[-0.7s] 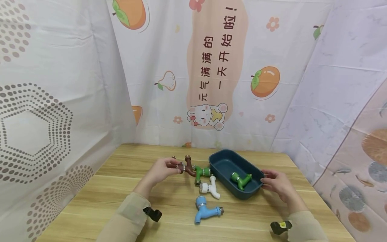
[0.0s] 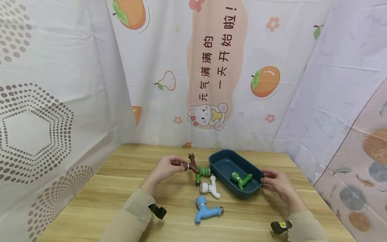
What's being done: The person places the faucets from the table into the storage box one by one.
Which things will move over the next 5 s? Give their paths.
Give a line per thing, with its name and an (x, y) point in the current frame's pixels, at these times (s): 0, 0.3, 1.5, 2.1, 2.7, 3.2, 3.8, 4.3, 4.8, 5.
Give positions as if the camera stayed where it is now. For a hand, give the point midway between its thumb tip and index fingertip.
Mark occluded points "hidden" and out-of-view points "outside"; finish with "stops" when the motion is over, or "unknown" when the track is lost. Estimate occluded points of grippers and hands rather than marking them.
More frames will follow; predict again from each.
brown faucet: (192, 166) (194, 165) (205, 160) (210, 159) (217, 158) (222, 159) (230, 162) (233, 164) (241, 177) (241, 177)
left hand: (183, 166) (185, 165) (196, 160) (202, 159) (208, 158) (214, 158) (222, 162) (227, 165) stops

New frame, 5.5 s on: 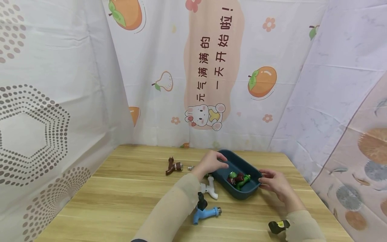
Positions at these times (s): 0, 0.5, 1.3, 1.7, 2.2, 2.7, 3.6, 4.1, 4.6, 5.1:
left hand: (227, 165) (227, 165) (223, 165) (220, 165) (216, 165) (212, 165) (204, 169) (201, 174) (199, 178) (197, 185)

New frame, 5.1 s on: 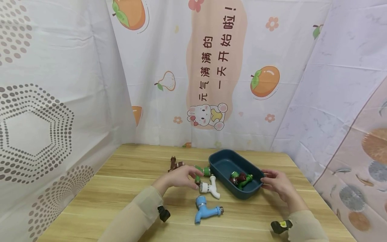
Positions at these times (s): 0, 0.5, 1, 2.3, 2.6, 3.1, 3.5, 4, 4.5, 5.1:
light blue faucet: (204, 212) (204, 212) (204, 212) (204, 212) (204, 212) (200, 208) (200, 208) (200, 207) stops
left hand: (199, 184) (198, 190) (199, 195) (200, 203) (201, 203) (195, 202) stops

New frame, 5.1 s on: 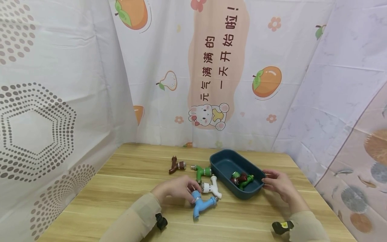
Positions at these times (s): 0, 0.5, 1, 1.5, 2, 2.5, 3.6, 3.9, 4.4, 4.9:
light blue faucet: (201, 204) (201, 198) (201, 188) (202, 188) (206, 184) (212, 178) (223, 164) (227, 162) (231, 160) (234, 162)
left hand: (196, 200) (197, 195) (196, 185) (197, 184) (201, 180) (207, 174) (218, 161) (221, 159) (225, 158) (227, 160)

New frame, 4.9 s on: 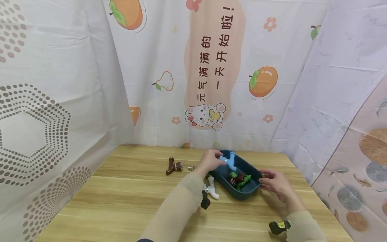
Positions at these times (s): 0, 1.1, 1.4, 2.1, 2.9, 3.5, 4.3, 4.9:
light blue faucet: (230, 162) (223, 171) stops
left hand: (224, 160) (221, 160) (221, 158) (217, 155) (209, 153) (203, 155) (202, 167) (202, 175)

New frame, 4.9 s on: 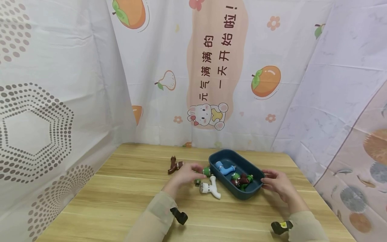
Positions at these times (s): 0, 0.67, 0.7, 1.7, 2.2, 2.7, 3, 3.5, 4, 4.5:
white faucet: (212, 189) (212, 189) (212, 189) (212, 189) (212, 189) (213, 189) (213, 189) (213, 188) (211, 184) (209, 179)
left hand: (204, 175) (202, 177) (202, 177) (204, 185) (206, 189) (206, 190) (206, 191) (206, 189) (205, 185) (202, 180)

